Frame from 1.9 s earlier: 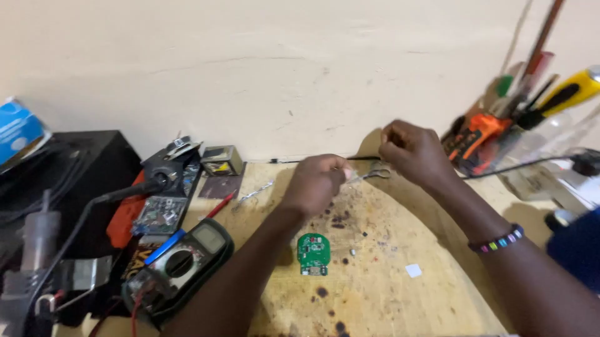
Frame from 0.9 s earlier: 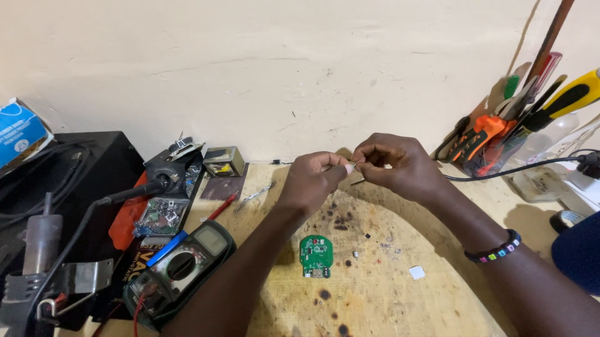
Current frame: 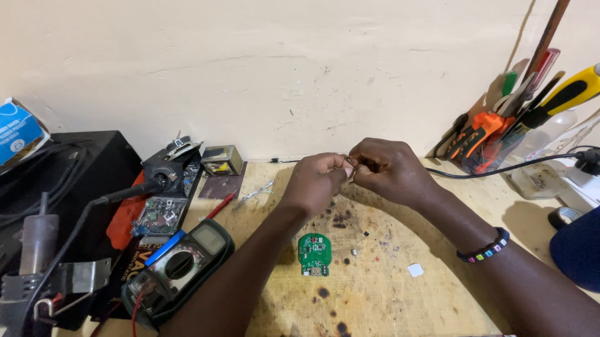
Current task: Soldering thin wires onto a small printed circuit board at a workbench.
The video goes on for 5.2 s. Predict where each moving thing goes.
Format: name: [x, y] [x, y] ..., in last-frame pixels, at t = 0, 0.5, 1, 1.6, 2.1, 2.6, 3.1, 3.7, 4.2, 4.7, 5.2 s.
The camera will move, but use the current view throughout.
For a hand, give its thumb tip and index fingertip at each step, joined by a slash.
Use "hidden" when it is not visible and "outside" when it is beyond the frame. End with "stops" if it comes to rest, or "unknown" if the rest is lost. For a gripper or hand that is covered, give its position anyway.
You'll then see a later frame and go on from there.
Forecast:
left hand: [346, 174]/[355, 176] [352, 175]/[360, 176] [341, 168]/[348, 167] [342, 167]/[348, 167] [343, 172]/[352, 170] [346, 171]/[356, 172] [345, 175]/[353, 175] [338, 168]/[344, 168] [342, 171]/[348, 170] [346, 173]/[351, 171] [343, 169]/[354, 169]
right hand: [356, 163]/[350, 165] [379, 147]/[375, 139] [364, 161]/[360, 159] [353, 162]/[354, 159] [353, 164]/[354, 165] [357, 161]/[352, 164] [391, 134]/[391, 129] [367, 159]/[354, 152] [356, 162]/[352, 157] [351, 164]/[353, 163] [355, 161]/[349, 161]

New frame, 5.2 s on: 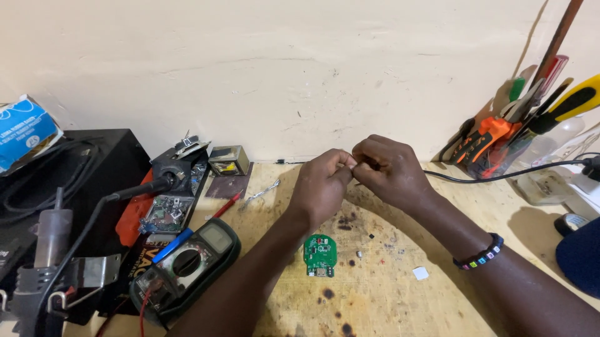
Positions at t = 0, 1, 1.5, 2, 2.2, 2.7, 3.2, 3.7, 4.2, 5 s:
thin green wire: [353, 166] [340, 173] [355, 166] [353, 211] [351, 191] [334, 191] [347, 172] [353, 161] [351, 162] [347, 161]
left hand: [349, 170]/[360, 172] [350, 174]/[345, 175] [344, 164]/[349, 166] [347, 164]/[344, 169] [347, 163]/[347, 172] [329, 135]/[329, 134] [362, 174]/[344, 150] [352, 161]/[349, 159] [345, 161]/[352, 149] [353, 167]/[344, 158]
right hand: [361, 163]/[355, 163] [356, 171]/[353, 166] [362, 168]/[359, 167] [360, 167]/[355, 163] [360, 167]/[354, 164] [371, 156]/[367, 152] [365, 160]/[361, 154] [361, 163]/[357, 158] [361, 163]/[356, 160] [364, 160]/[359, 153]

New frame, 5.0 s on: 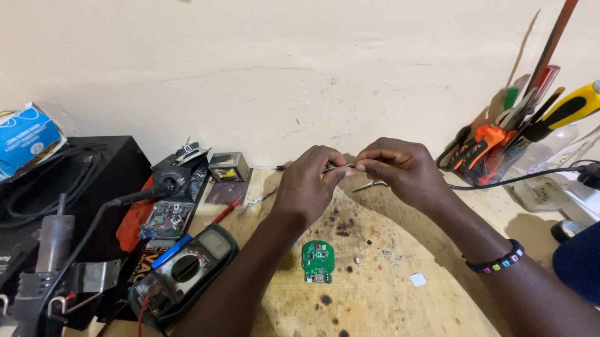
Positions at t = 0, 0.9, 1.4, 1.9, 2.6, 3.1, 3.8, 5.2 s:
thin green wire: [344, 167] [353, 165] [346, 169] [337, 197] [332, 213] [342, 168] [346, 170] [348, 171]
left hand: [351, 172]/[342, 164] [349, 166]/[344, 166] [349, 174]/[341, 161] [338, 167]/[335, 170] [340, 164]/[344, 174] [338, 166]/[341, 164] [343, 175]/[342, 166] [347, 178]/[340, 173]

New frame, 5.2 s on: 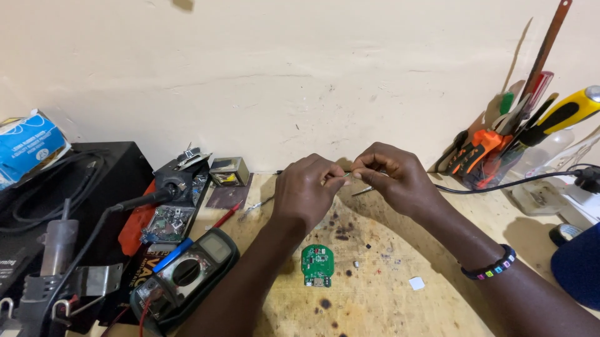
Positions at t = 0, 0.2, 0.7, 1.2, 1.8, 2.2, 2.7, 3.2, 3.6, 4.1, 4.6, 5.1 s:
thin green wire: [347, 175] [346, 174] [348, 173] [346, 168] hidden hidden hidden hidden hidden hidden [325, 191] [324, 189]
black soldering iron: [141, 200] [141, 200] [141, 200] [141, 200] [141, 200] [141, 200] [127, 200] [354, 97] [407, 156] [401, 155] [390, 166] [395, 159]
twisted silver solder wire: [258, 204] [258, 204] [258, 204] [258, 204] [258, 204] [258, 204] [258, 204] [281, 207] [299, 210] [322, 213] stops
left hand: [345, 182]/[339, 177] [341, 176]/[337, 176] [339, 174]/[335, 177] [334, 173]/[328, 176] [346, 197]/[338, 202] [354, 197]/[343, 197] [342, 195]/[339, 192] [300, 184]/[297, 182] [255, 194]/[257, 195] [329, 185]/[332, 185] [325, 200]/[328, 200] [319, 169]/[318, 176]
right hand: [356, 175]/[352, 169] [355, 175]/[350, 169] [358, 173]/[353, 169] [370, 160]/[362, 151] [333, 164]/[319, 153] [237, 200]/[227, 197] [132, 203]/[135, 192] [347, 92]/[345, 82] [405, 150]/[400, 155] [403, 151]/[399, 160] [392, 155]/[388, 158] [396, 148]/[391, 152]

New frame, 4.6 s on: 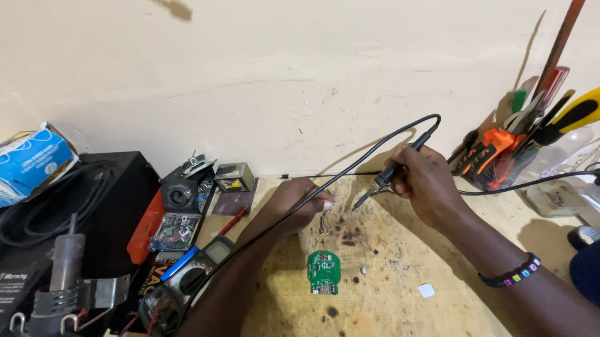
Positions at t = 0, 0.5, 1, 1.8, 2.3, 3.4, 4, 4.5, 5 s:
thin green wire: [330, 194] [328, 192] [335, 215] [329, 233] [326, 231] [331, 206] [327, 192] [328, 204] [329, 206]
black soldering iron: [396, 168] [400, 160] [382, 177] [374, 165] [372, 165] [375, 160] [404, 142] [375, 175] [339, 194]
twisted silver solder wire: [322, 222] [322, 220] [318, 231] [342, 191] [335, 191] [323, 213] [329, 207] stops
left hand: [330, 203]/[333, 203] [322, 172]/[322, 179] [331, 217]/[328, 218] [350, 197]/[346, 198] [345, 196]/[338, 198] [328, 210]/[335, 206] [323, 187]/[329, 180] [323, 208]/[328, 208] [319, 212]/[324, 205]
right hand: [397, 156]/[393, 159] [401, 149]/[396, 153] [367, 184]/[367, 172] [361, 194]/[353, 176] [361, 196]/[352, 176] [363, 180]/[353, 167] [412, 156]/[390, 143] [372, 195]/[353, 181] [346, 229]/[323, 200]

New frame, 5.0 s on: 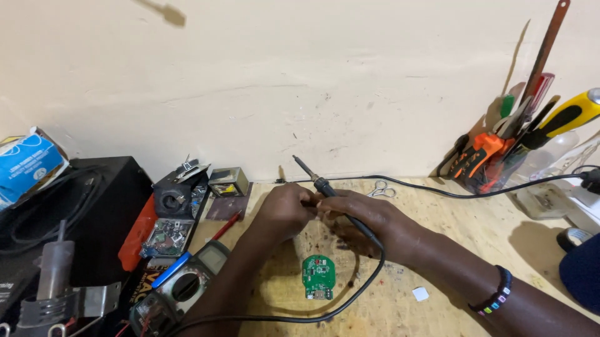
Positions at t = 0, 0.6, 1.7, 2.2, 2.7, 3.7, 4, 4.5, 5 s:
thin green wire: [324, 209] [325, 211] [334, 198] [333, 200] [324, 198] [331, 207] stops
black soldering iron: [334, 197] [344, 184] [402, 166] [406, 161] [403, 165] [396, 170] [394, 171] stops
left hand: [314, 215]/[318, 209] [319, 213]/[324, 209] [326, 193]/[326, 192] [321, 196]/[331, 197] [328, 201]/[332, 198] [329, 206]/[332, 209] stops
right hand: [341, 232]/[318, 203] [341, 208]/[327, 184] [401, 143]/[388, 159] [394, 158]/[397, 155] [385, 163]/[393, 163] [379, 175]/[386, 170] [377, 175]/[384, 171] [375, 177]/[382, 172] [374, 180]/[380, 173]

